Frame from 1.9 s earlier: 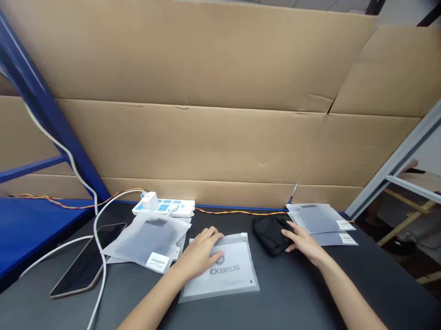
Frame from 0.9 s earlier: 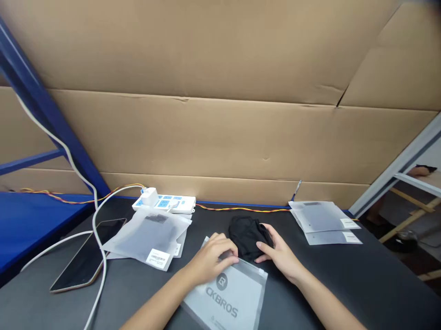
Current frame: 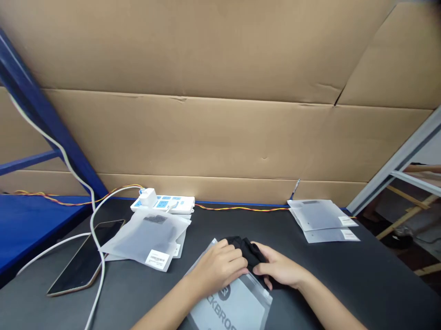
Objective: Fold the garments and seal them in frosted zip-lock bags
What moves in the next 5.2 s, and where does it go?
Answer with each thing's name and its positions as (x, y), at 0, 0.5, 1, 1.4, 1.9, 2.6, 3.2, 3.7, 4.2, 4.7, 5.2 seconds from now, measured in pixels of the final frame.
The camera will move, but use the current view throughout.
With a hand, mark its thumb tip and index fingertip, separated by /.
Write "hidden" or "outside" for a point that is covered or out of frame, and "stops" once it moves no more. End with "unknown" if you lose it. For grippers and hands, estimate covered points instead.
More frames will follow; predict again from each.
frosted zip bag with ROCKBROS logo: (229, 301) (232, 304) (233, 302) (228, 290) (228, 290) (223, 301) (230, 267) (237, 315) (258, 284) (244, 285) (277, 253)
left hand: (248, 269)/(243, 270) (220, 250)/(221, 253) (226, 247)/(227, 252) (219, 239)/(221, 244) (221, 240)/(222, 244) (227, 247)/(229, 251) (216, 222)/(213, 229) (242, 259)/(239, 267) (233, 258)/(229, 264) (236, 247)/(227, 258) (236, 245)/(236, 258)
right hand: (256, 271)/(244, 246) (262, 275)/(247, 252) (258, 266)/(249, 248) (259, 278)/(248, 246) (251, 280)/(244, 254) (246, 277)/(244, 281) (258, 246)/(255, 239) (240, 262)/(238, 261) (270, 229)/(277, 232) (266, 243)/(262, 230) (289, 246)/(277, 232)

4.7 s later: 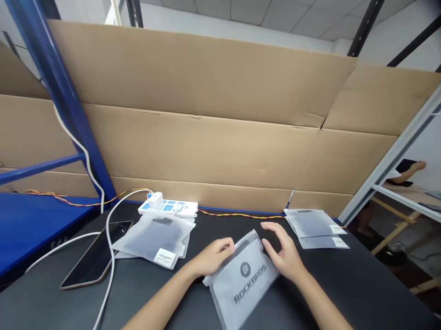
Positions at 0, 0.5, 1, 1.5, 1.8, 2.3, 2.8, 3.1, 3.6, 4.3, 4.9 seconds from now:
frosted zip bag with ROCKBROS logo: (246, 280) (275, 253) (317, 220) stops
frosted zip bag with barcode label: (154, 238) (154, 238) (154, 238) (154, 238) (154, 238) (154, 238) (154, 238) (154, 238) (153, 240) (226, 258) (245, 274)
left hand: (239, 247)/(230, 257) (239, 245)/(238, 258) (230, 251)/(235, 246) (241, 244)/(245, 230) (240, 243)/(245, 230) (240, 244)/(245, 232) (239, 243)/(244, 233) (239, 244)/(244, 235) (193, 226)/(199, 221) (232, 225)/(236, 221) (245, 241)/(244, 241)
right hand: (266, 244)/(262, 232) (286, 248)/(275, 234) (305, 232)/(305, 219) (243, 238)/(238, 225) (244, 240)/(238, 225) (244, 239)/(239, 226) (244, 240)/(239, 227) (245, 240)/(239, 228) (246, 239)/(240, 231) (248, 236)/(252, 244) (246, 243)/(249, 252)

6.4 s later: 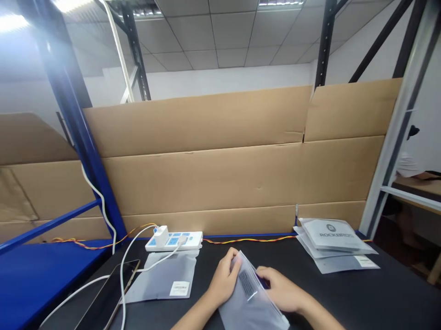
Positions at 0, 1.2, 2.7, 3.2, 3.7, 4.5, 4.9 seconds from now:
frosted zip bag with barcode label: (248, 301) (236, 255) stops
navy blue garment: (263, 281) (262, 291) outside outside (268, 319) (252, 307) (252, 307)
left hand: (241, 258)/(242, 264) (249, 293)/(248, 271) (210, 329)/(210, 327) unknown
right hand: (256, 293)/(252, 290) (270, 280)/(266, 271) (311, 328)/(309, 327) unknown

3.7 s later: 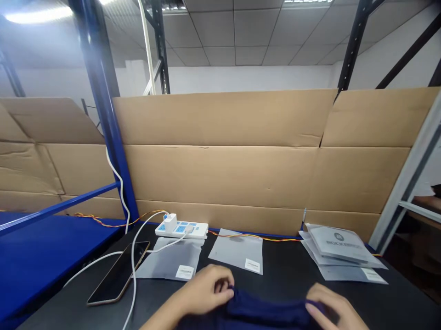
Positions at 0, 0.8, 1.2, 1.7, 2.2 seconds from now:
navy blue garment: (265, 313) (251, 299) stops
left hand: (230, 295)/(232, 296) (230, 251)/(228, 259) stops
right hand: (300, 289)/(302, 300) (285, 258)/(286, 265) stops

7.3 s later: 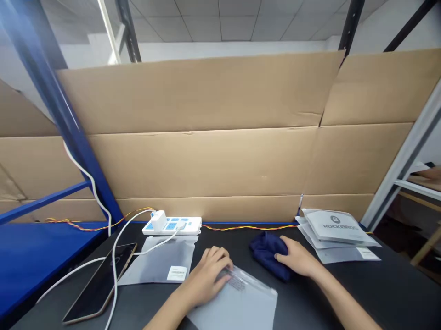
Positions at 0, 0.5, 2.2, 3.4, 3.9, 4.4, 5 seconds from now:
frosted zip bag with barcode label: (234, 304) (234, 325) (234, 325) (230, 329) (216, 321) (217, 315) (232, 304)
navy blue garment: (271, 254) (259, 258) (253, 289) (261, 313) (255, 319) (256, 321) hidden
left hand: (227, 276)/(233, 274) (235, 298)/(240, 300) (230, 272)/(227, 277) (229, 298)/(231, 299) (230, 286)/(231, 286) (233, 280)/(228, 280) (223, 255)/(220, 260)
right hand: (278, 256)/(277, 251) (263, 254)/(258, 246) (257, 287)/(247, 278) (258, 310)/(253, 308) (246, 316)/(240, 303) (245, 307)/(246, 301) (252, 266)/(251, 273)

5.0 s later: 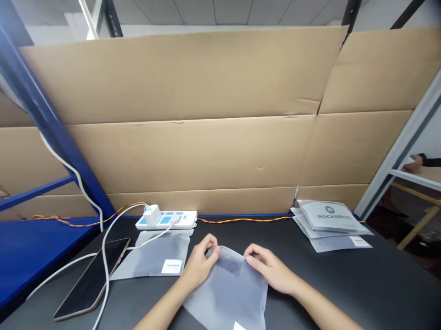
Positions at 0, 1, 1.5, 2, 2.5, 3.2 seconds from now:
frosted zip bag with barcode label: (227, 293) (232, 308) (234, 316) (253, 293) (249, 290) (234, 265)
right hand: (246, 257)/(246, 263) (261, 277)/(256, 272) (238, 285)/(243, 293) (261, 241)/(268, 250) (260, 239)/(264, 246) (253, 267)/(240, 243)

